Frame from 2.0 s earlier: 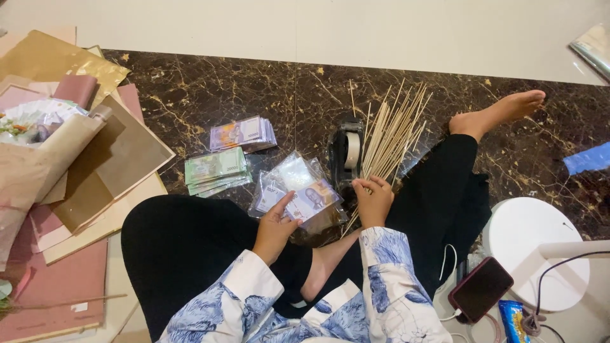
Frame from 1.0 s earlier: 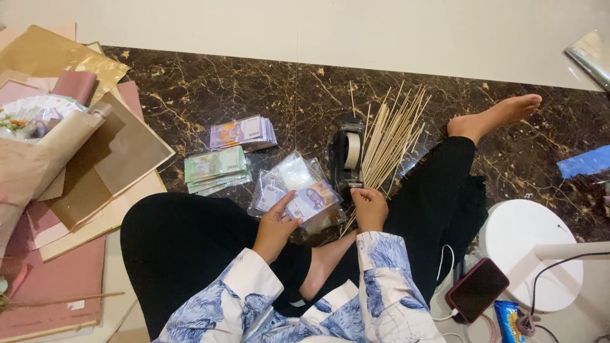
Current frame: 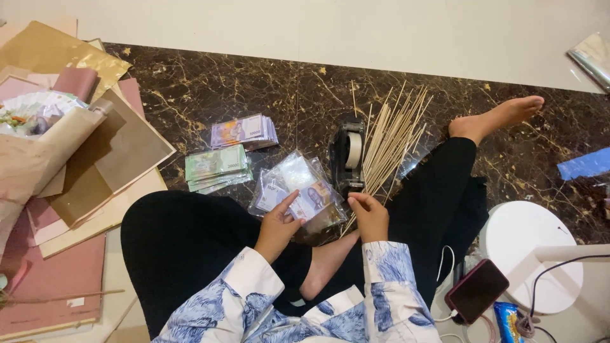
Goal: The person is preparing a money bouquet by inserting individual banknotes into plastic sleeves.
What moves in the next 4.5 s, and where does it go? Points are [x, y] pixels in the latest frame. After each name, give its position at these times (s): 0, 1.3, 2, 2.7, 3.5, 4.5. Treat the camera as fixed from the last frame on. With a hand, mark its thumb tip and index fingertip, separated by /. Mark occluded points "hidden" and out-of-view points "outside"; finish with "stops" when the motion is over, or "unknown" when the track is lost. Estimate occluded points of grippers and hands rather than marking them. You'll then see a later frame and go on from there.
purple banknote in plastic sleeve: [308, 202] [309, 209] [310, 215] stops
left hand: [303, 223]/[296, 192] [301, 212]/[302, 209] [304, 218]/[307, 199] stops
right hand: [348, 200]/[349, 194] [323, 213]/[325, 191] [322, 210]/[321, 207] [320, 213]/[322, 215] [315, 217]/[319, 217] [311, 216]/[327, 214]

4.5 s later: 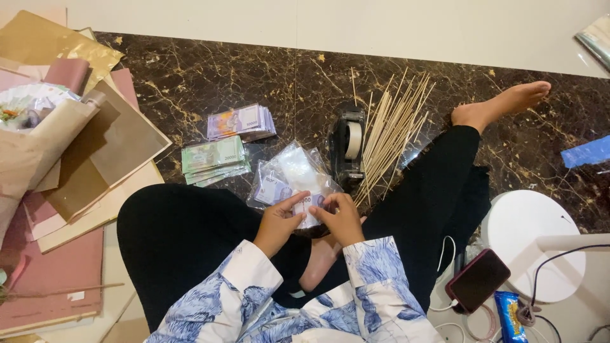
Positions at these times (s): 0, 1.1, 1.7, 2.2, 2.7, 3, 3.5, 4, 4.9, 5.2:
purple banknote in plastic sleeve: [309, 210] [309, 207] [305, 199] [305, 205] [316, 198] [293, 169] [238, 121] [228, 115] stops
clear plastic sleeve: hidden hidden hidden hidden hidden hidden [310, 175] [310, 175] [314, 185] [315, 189]
left hand: [302, 216]/[304, 193] [301, 216]/[305, 188] [294, 203]/[287, 179] [302, 213]/[304, 208] [290, 199]/[288, 190] [266, 168]/[265, 169] [219, 119]/[206, 113] [251, 139]/[242, 121] [297, 207]/[308, 167] [300, 212]/[307, 172]
right hand: [310, 209]/[326, 206] [305, 213]/[325, 205] [309, 218]/[305, 205] [314, 210]/[313, 200] [348, 198]/[352, 189] [334, 193]/[342, 176] [313, 215]/[310, 213] [326, 204]/[327, 210] [328, 193]/[331, 189] [328, 200]/[331, 197]

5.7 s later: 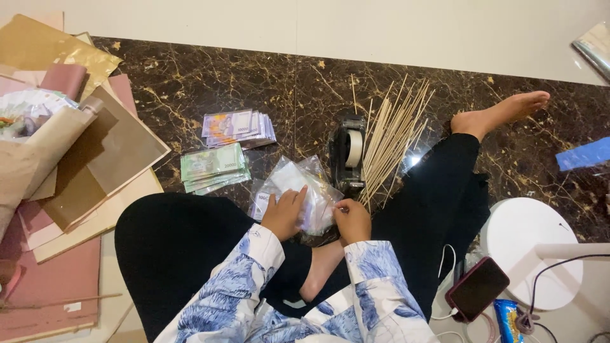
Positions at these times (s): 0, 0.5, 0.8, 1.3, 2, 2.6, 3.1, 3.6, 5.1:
purple 10000 banknote: [286, 210] [286, 210] [286, 210] [286, 210] [286, 210] [299, 218] [297, 218] [297, 219] [318, 219]
clear plastic sleeve: [315, 202] [333, 212] [331, 208] [297, 202] [265, 194] [265, 194] [265, 195] [265, 194] [299, 218]
left hand: [299, 228]/[306, 187] [298, 234]/[306, 193] [325, 250]/[315, 220] [299, 206]/[289, 186] [261, 190]/[266, 186] [263, 191]/[271, 186] [264, 191]/[271, 186] [263, 191]/[269, 187] [308, 209]/[305, 203]
right hand: [335, 211]/[336, 208] [369, 201]/[368, 204] [364, 202]/[364, 203] [323, 211]/[323, 204] [318, 216]/[327, 211] [326, 219]/[319, 205] [318, 212]/[323, 214] [323, 214]/[324, 212] [337, 208]/[342, 197]

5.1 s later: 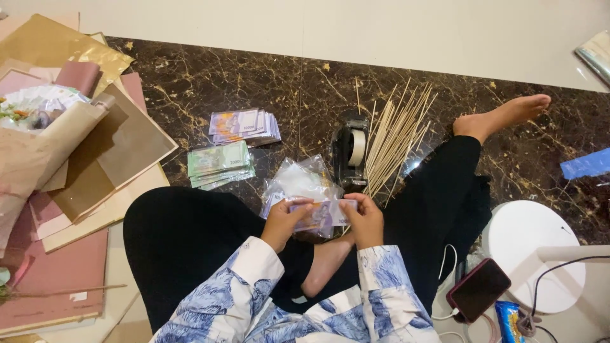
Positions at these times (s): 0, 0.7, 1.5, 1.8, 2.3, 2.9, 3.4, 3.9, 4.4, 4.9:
purple 10000 banknote: [322, 213] [317, 216] [330, 207] [325, 196] [318, 193] [348, 181] [318, 206] [307, 213] [302, 217] [300, 214]
clear plastic sleeve: [303, 215] [303, 217] [306, 219] [309, 217] [307, 214] [302, 204] [279, 190] [287, 193] [284, 192] [292, 194]
left hand: [312, 207]/[309, 200] [315, 205]/[312, 202] [315, 211]/[311, 202] [309, 206]/[306, 197] [300, 203]/[299, 192] [299, 201]/[294, 183] [279, 187]/[272, 176] [281, 189]/[274, 178] [285, 191]/[276, 176] [295, 196]/[286, 182]
right hand: [341, 205]/[346, 195] [333, 204]/[335, 199] [357, 197]/[357, 192] [336, 209]/[345, 197] [351, 203]/[353, 197] [355, 201]/[362, 194] [322, 225]/[328, 215] [313, 231]/[320, 225] [312, 236]/[318, 229] [307, 235]/[312, 224]

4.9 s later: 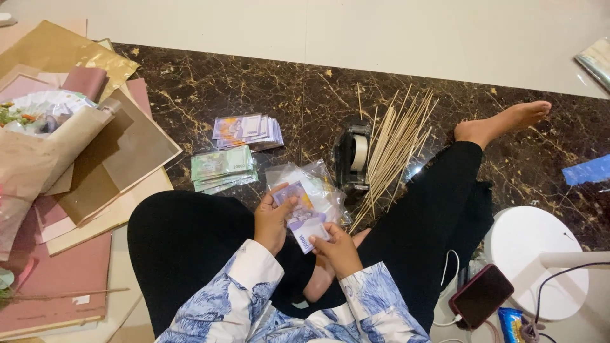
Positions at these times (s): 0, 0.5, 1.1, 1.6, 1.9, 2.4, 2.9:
purple 10000 banknote: [302, 217] [306, 212] [310, 216] [307, 204] stops
left hand: [297, 199]/[287, 185] [312, 207]/[303, 195] [317, 211]/[309, 208] [312, 212]/[305, 204] [317, 214]/[310, 205] [317, 214]/[308, 210] [320, 220]/[314, 214]
right hand: [309, 238]/[313, 228] [308, 234]/[312, 224] [320, 226]/[324, 218] [329, 223]/[333, 215] stops

